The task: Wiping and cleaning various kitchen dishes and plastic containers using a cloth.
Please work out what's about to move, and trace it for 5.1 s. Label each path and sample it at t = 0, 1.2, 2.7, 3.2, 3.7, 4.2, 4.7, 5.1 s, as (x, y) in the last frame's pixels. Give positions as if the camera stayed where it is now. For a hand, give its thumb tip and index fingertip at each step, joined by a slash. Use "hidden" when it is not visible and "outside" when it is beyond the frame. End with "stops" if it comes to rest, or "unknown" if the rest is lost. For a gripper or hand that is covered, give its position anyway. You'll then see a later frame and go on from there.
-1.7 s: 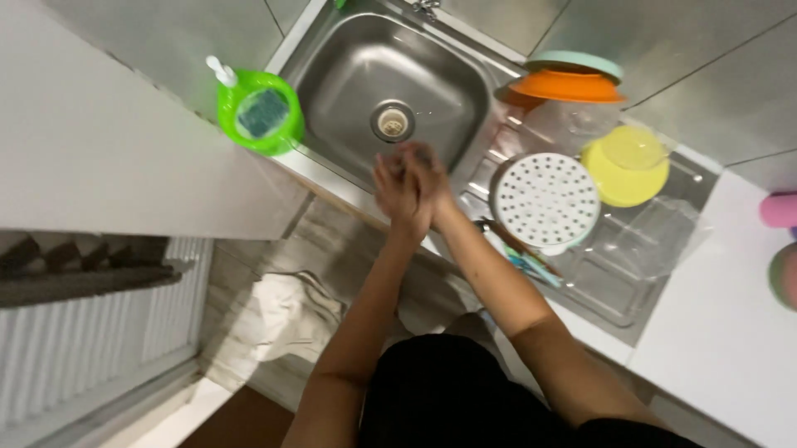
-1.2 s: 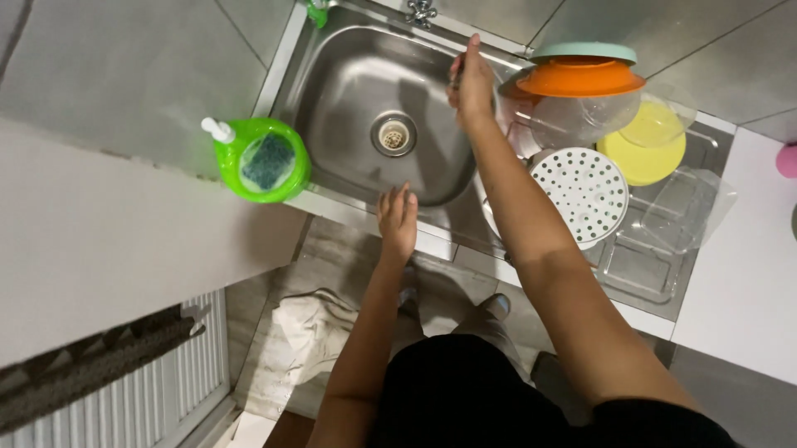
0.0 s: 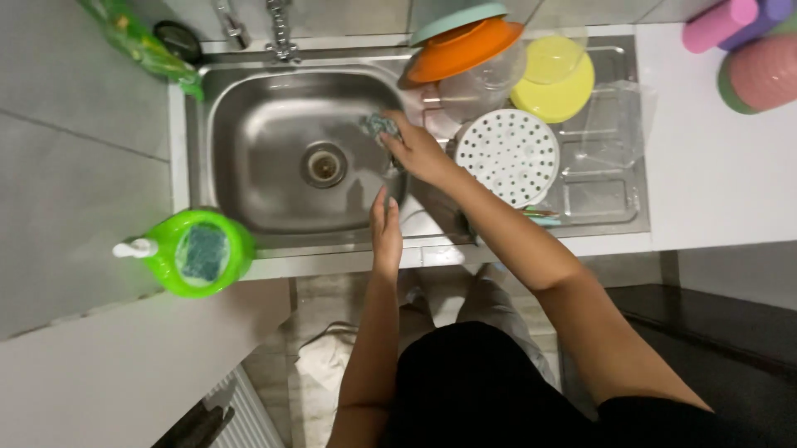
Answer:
gray checkered cloth: (379, 126) outside (654, 218) (744, 211) (670, 203) (718, 177) (709, 178) (738, 158)
mint green plate: (458, 21) outside (662, 198) (666, 229) (642, 154) (646, 216) (650, 225) (662, 181)
left hand: (391, 200)/(384, 187) (441, 184)/(442, 176) (632, 249)/(630, 224) (625, 254)/(622, 227) (615, 211)/(603, 181) (627, 250)/(624, 217) (633, 256)/(630, 237) (642, 237)/(619, 190)
right hand: (385, 146)/(385, 133) outside (654, 230)/(656, 203) (670, 250)/(672, 244) (634, 234)/(644, 207) (705, 204)/(718, 171) (669, 208)/(668, 203) (728, 165)/(745, 137)

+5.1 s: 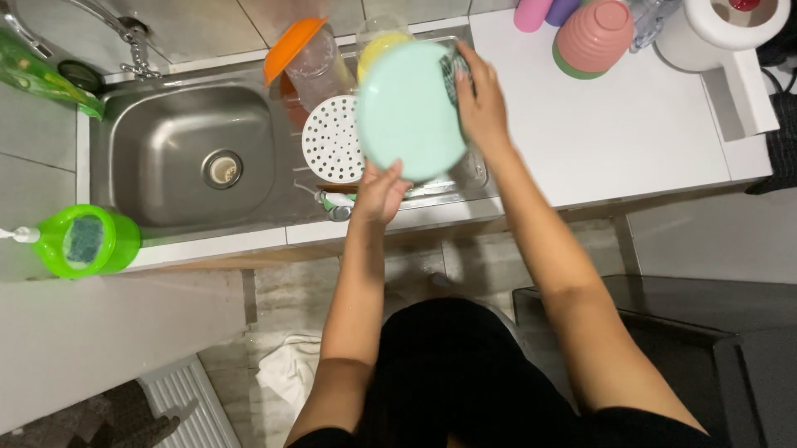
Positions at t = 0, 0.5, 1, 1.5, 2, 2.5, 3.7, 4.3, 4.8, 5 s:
gray checkered cloth: (453, 75) (441, 116) (459, 130) (479, 142) (451, 106) (447, 124) (423, 146) (438, 101) (434, 110) (460, 89)
mint green plate: (413, 109) (397, 88) (423, 92) (423, 144) (443, 157) (427, 140) (453, 118) (477, 139) (440, 150) (425, 107)
left hand: (402, 160)/(391, 126) (383, 139)/(384, 115) (363, 139)/(353, 135) (377, 148)/(387, 140) (400, 153)/(399, 142) (377, 144)/(380, 133) (401, 126)/(407, 112) (414, 141)/(421, 131) (405, 132)/(409, 127) (376, 119)/(387, 104)
right hand: (449, 83)/(449, 55) (433, 127)/(468, 97) (455, 140)/(455, 119) (480, 152)/(477, 138) (440, 145)/(449, 108) (457, 143)/(440, 118) (421, 157)/(417, 140) (435, 126)/(426, 110) (445, 111)/(442, 92) (470, 101)/(492, 72)

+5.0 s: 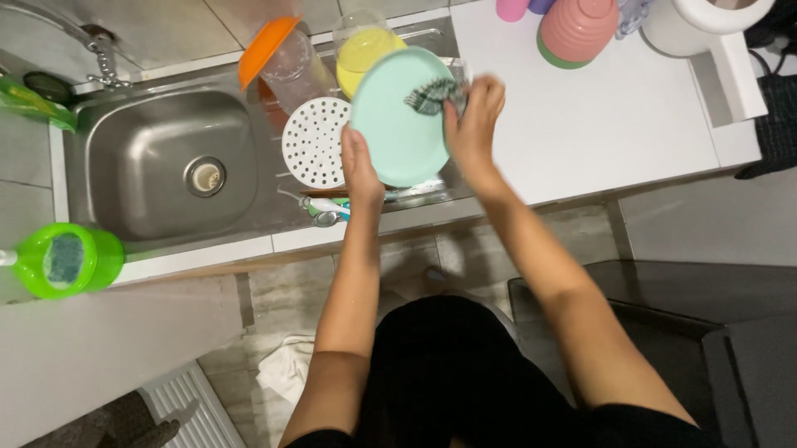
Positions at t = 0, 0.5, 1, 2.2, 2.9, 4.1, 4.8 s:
gray checkered cloth: (437, 96) (438, 112) (423, 159) (618, 126) (591, 118) (384, 97) (374, 91)
mint green plate: (402, 117) (466, 138) (450, 92) (615, 92) (620, 82) stops
left hand: (352, 131)/(364, 114) (409, 138)/(427, 129) (388, 96)/(394, 93) (588, 100)/(574, 108) (562, 90)/(556, 95) (323, 131)/(352, 121) (319, 121)/(352, 115)
right hand: (448, 107)/(469, 78) (457, 120)/(456, 104) (429, 177)/(436, 158) (642, 113)/(634, 113) (610, 97)/(607, 99) (387, 81)/(381, 82) (380, 76)/(372, 77)

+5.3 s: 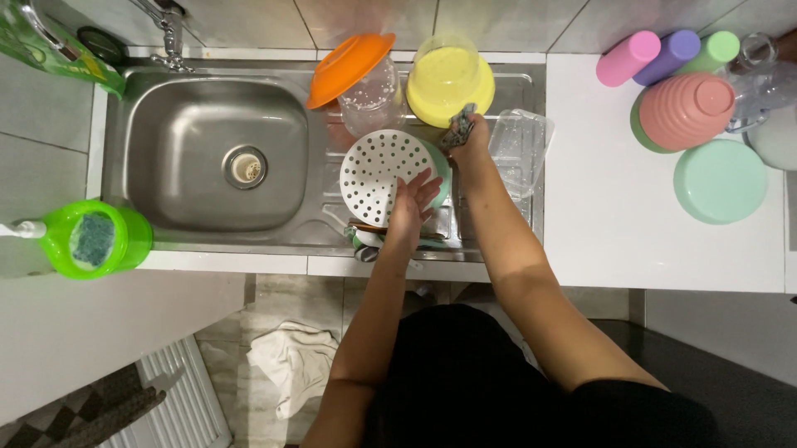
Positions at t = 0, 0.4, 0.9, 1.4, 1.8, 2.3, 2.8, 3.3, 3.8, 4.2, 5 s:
gray checkered cloth: (461, 126) (485, 116) (506, 148) (557, 163) (642, 203) (651, 217) (659, 253) (593, 250) (685, 314) (707, 367) (734, 423)
large yellow plate: (451, 87) (460, 86) (479, 127) (524, 139) (617, 162) (624, 173) (636, 208) (653, 237) (662, 386) (679, 435) (733, 415)
small yellow plate: hidden hidden hidden (493, 127) (527, 158) (520, 167) (509, 156) stops
left hand: (398, 178)/(430, 170) (398, 176)/(432, 170) (485, 166)/(473, 137) (483, 160)/(481, 134) (524, 183)/(525, 163) (543, 207)/(534, 189) (560, 185)/(555, 160) (589, 197)/(603, 188) (608, 335)/(639, 311) (635, 382)/(669, 367) (680, 347)/(695, 348)
right hand: (469, 112)/(463, 114) (493, 102)/(487, 103) (507, 132)/(509, 126) (564, 143)/(561, 137) (656, 191)/(653, 186) (658, 205)/(659, 195) (648, 259)/(652, 231) (592, 278)/(597, 257) (673, 330)/(684, 314) (683, 379)/(714, 375) (697, 437)/(740, 420)

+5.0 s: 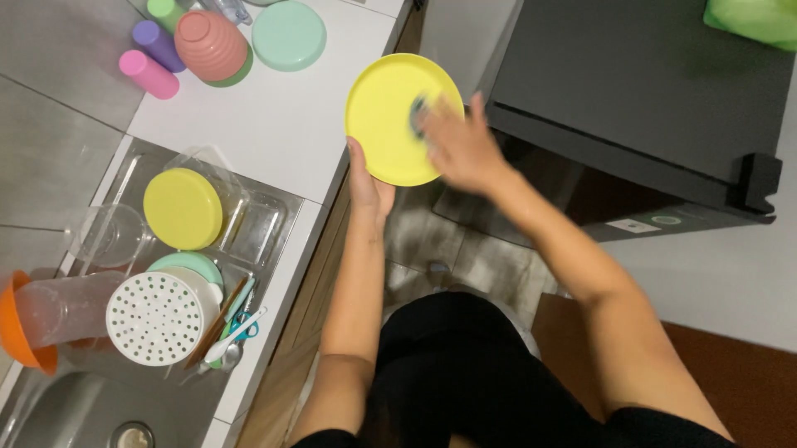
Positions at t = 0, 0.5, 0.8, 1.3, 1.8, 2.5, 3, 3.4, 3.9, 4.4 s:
gray checkered cloth: (421, 117) (458, 132) (416, 110) (401, 117) (393, 106) (351, 163) (360, 165) (411, 102) (406, 125) (423, 125)
large yellow plate: (405, 119) (413, 152) (422, 144) (414, 149) (379, 118) (411, 129) (407, 153) (373, 124) (353, 120) (383, 115)
left hand: (347, 140)/(372, 121) (379, 152)/(368, 131) (401, 163)/(398, 150) (404, 172)/(401, 151) (369, 157)/(360, 140) (389, 170)/(379, 145) (396, 180)/(392, 158) (367, 168)/(366, 148) (331, 164)/(349, 139) (327, 144)/(357, 137)
right hand: (431, 147)/(420, 111) (438, 142)/(434, 125) (409, 138)/(409, 115) (408, 101)/(409, 102) (387, 132)/(389, 102) (363, 147)/(364, 134) (359, 156)/(365, 148) (410, 116)/(420, 86) (409, 135)/(420, 102) (421, 129)/(424, 119)

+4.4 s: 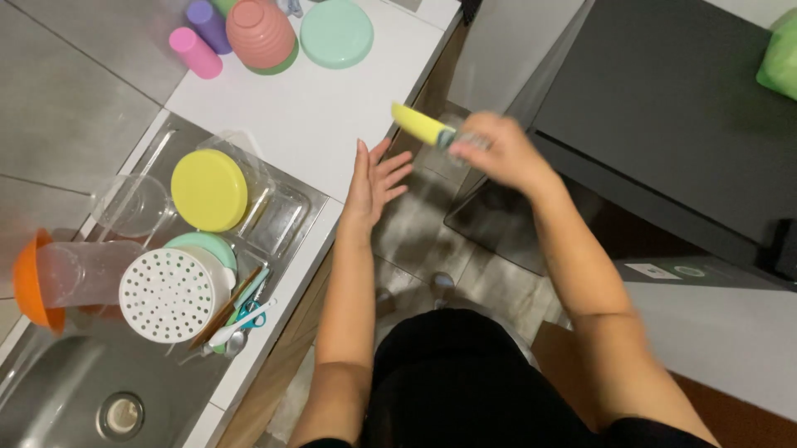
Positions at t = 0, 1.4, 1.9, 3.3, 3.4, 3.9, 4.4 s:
gray checkered cloth: (458, 139) (432, 142) (403, 129) (376, 55) (372, 56) (365, 60) (311, 164)
large yellow plate: (421, 124) (408, 118) (376, 112) (349, 29) (349, 31) (350, 23) (350, 23)
left hand: (359, 144)/(389, 140) (356, 118)/(367, 112) (326, 119)/(342, 116) (341, 73)/(344, 79) (340, 68)/(343, 76) (337, 68)/(339, 78) (277, 159)/(279, 155)
right hand: (456, 143)/(460, 133) (449, 146)/(442, 142) (422, 153)/(408, 129) (384, 29)/(377, 35) (378, 31)/(378, 34) (371, 38)/(379, 32) (292, 143)/(297, 145)

